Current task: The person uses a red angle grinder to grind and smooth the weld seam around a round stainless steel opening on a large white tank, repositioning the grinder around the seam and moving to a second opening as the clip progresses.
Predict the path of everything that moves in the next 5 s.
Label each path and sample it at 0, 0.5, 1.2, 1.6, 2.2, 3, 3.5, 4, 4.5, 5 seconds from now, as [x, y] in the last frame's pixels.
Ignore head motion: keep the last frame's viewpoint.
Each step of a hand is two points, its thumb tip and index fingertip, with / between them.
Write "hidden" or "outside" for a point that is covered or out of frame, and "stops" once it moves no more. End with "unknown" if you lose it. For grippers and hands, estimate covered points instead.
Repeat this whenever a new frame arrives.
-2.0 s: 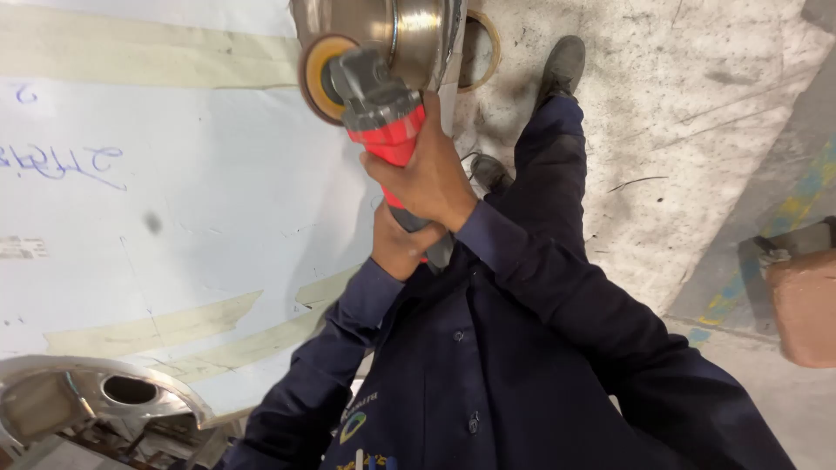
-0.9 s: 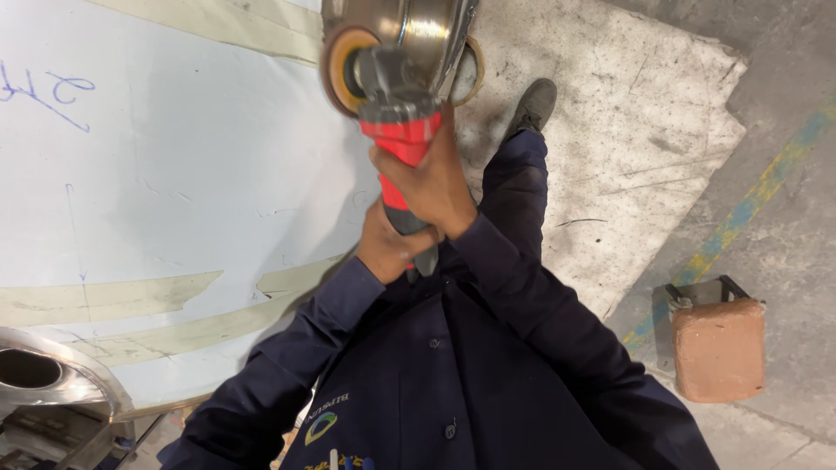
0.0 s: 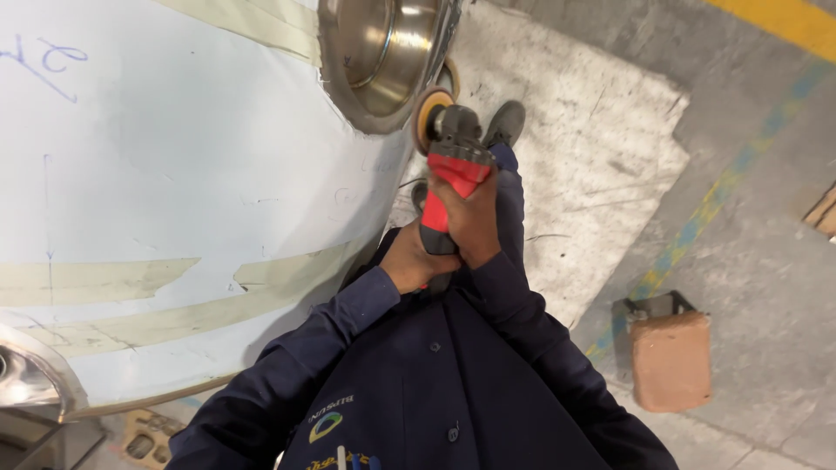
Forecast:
red angle grinder: [453, 180] [430, 124] [396, 72] [345, 30] [335, 56] [378, 69] [364, 83] [347, 47] [341, 46] [341, 82]
left hand: [459, 264]/[460, 232] [475, 188]/[473, 173] [436, 117]/[429, 121] [386, 74]/[364, 94] [379, 92]/[367, 103] [420, 103]/[423, 111] [415, 115]/[413, 120] [396, 65]/[392, 81] [391, 59]/[385, 77] [392, 89]/[393, 94]
right hand: [434, 179]/[459, 152] [413, 129]/[426, 94] [379, 45]/[383, 52] outside/[327, 25] [315, 23]/[313, 49] [354, 58]/[364, 68] [338, 70]/[353, 76] [330, 26]/[333, 56] [320, 27]/[326, 58] [322, 86]/[330, 79]

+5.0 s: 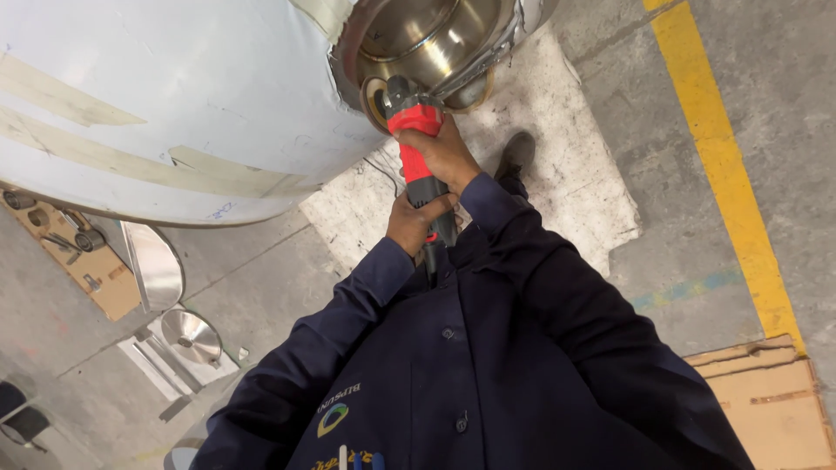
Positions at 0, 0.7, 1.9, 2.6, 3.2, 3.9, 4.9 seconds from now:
red angle grinder: [415, 144] [487, 182] [434, 209] [429, 208] [425, 206] [426, 208] [422, 193]
left hand: [453, 198]/[449, 192] [516, 249]/[516, 231] [470, 257]/[466, 245] [472, 254]/[459, 246] [470, 247]/[460, 241] [469, 252]/[457, 242] [463, 238]/[459, 229]
right hand: [397, 136]/[408, 117] [472, 185]/[483, 162] [415, 214]/[444, 173] [414, 207]/[421, 175] [409, 205]/[420, 171] [407, 208]/[424, 168] [405, 196]/[428, 158]

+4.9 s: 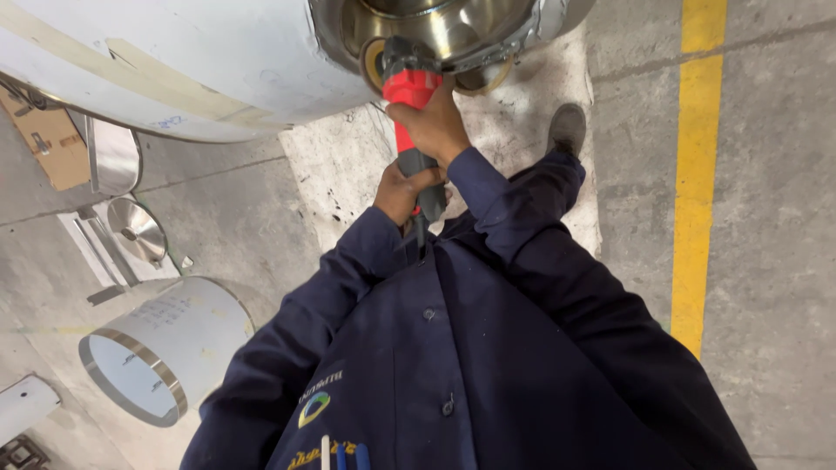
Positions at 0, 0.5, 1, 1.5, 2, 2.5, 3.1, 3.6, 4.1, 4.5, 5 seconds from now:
red angle grinder: [410, 111] [404, 110] [402, 100] [405, 102] [407, 101] [411, 79] [423, 68] [423, 76] [426, 80] [433, 70] [423, 75]
left hand: [440, 175]/[439, 164] [439, 177]/[430, 166] [438, 169]/[432, 161] [440, 168]/[434, 158] [444, 165]/[436, 156] [444, 150]/[422, 131] [459, 131]/[458, 125] [460, 143]/[453, 134] [455, 141]/[456, 133] [466, 141]/[464, 134] [454, 144]/[453, 135]
right hand: [390, 108]/[427, 72] [382, 106]/[416, 64] [381, 102]/[424, 59] [381, 102]/[421, 61] [388, 102]/[422, 58] [395, 75]/[414, 36] [402, 74]/[449, 39] [406, 76]/[440, 43] [409, 86]/[458, 47] [413, 73]/[456, 33] [402, 78]/[452, 35]

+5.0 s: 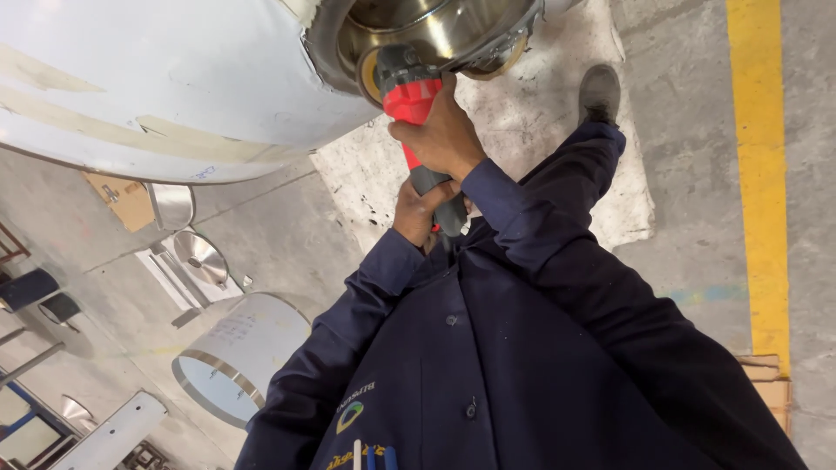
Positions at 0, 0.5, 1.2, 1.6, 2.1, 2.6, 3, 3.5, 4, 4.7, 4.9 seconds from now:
red angle grinder: [417, 121] [402, 106] [402, 117] [405, 117] [391, 92] [401, 70] [395, 82] [396, 71] [405, 71] [405, 90] [407, 81]
left hand: [456, 186]/[457, 174] [437, 182]/[389, 155] [444, 189]/[427, 174] [438, 185]/[440, 177] [419, 183]/[385, 155] [425, 165]/[376, 132] [428, 163]/[408, 150] [426, 159]/[384, 139] [428, 164]/[374, 121] [439, 168]/[431, 161] [443, 164]/[426, 153]
right hand: [397, 128]/[444, 70] [393, 99]/[389, 74] [381, 116]/[404, 77] [380, 121]/[427, 78] [377, 83]/[386, 56] [398, 57]/[387, 41] [381, 62]/[382, 46] [387, 58]/[384, 45] [401, 55]/[391, 41] [387, 82]/[418, 63] [387, 73]/[403, 49]

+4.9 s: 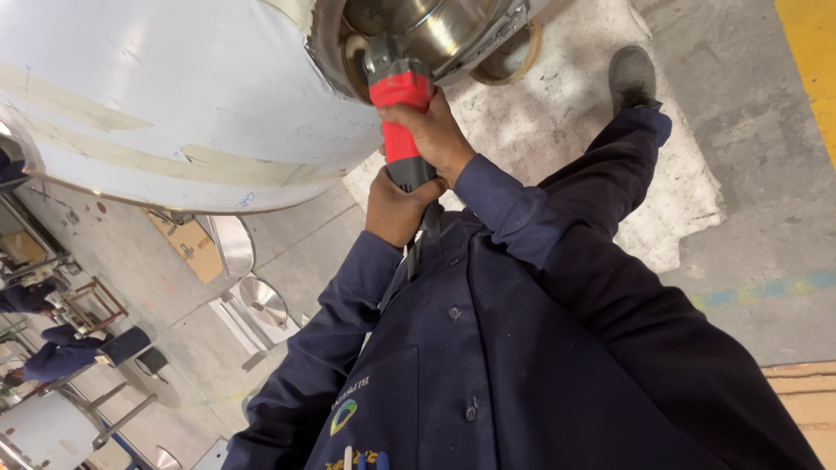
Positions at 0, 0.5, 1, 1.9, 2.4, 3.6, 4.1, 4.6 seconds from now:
red angle grinder: [402, 117] [402, 108] [403, 125] [384, 161] [382, 142] [368, 159] [371, 163] [392, 177]
left hand: [443, 183]/[429, 177] [436, 181]/[391, 165] [437, 189]/[419, 180] [408, 234]/[396, 209] [391, 228]/[366, 187] [380, 243]/[363, 198] [393, 246]/[354, 202] [409, 251]/[414, 231]
right hand: [383, 113]/[398, 92] [395, 93]/[391, 84] [386, 114]/[398, 97] [368, 153]/[399, 125] [372, 127]/[380, 103] [349, 154]/[380, 120] [359, 159]/[359, 137] [372, 172]/[390, 151]

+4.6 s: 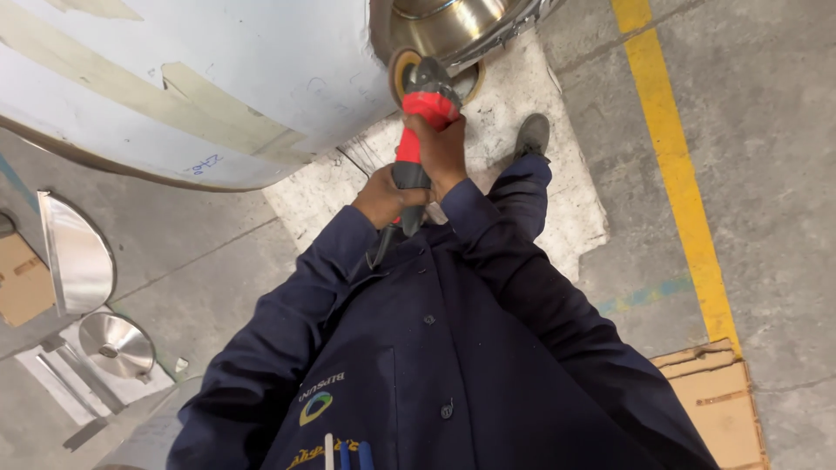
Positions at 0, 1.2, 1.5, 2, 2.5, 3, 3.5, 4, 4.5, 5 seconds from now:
red angle grinder: [421, 128] outside outside outside outside outside [340, 32] [334, 24] [327, 32] [353, 82]
left hand: [427, 198]/[426, 186] [345, 16]/[335, 27] [335, 12]/[333, 35] [335, 15]/[332, 32] [342, 16]/[337, 35] [335, 34]/[334, 35] [342, 101]/[346, 101] [334, 113]/[336, 90] [319, 119]/[324, 88] [339, 155]/[347, 135]
right hand: [408, 117]/[418, 108] outside outside outside outside outside [323, 13]/[356, 9] [318, 0]/outside [310, 5]/outside [336, 61]/[376, 60]

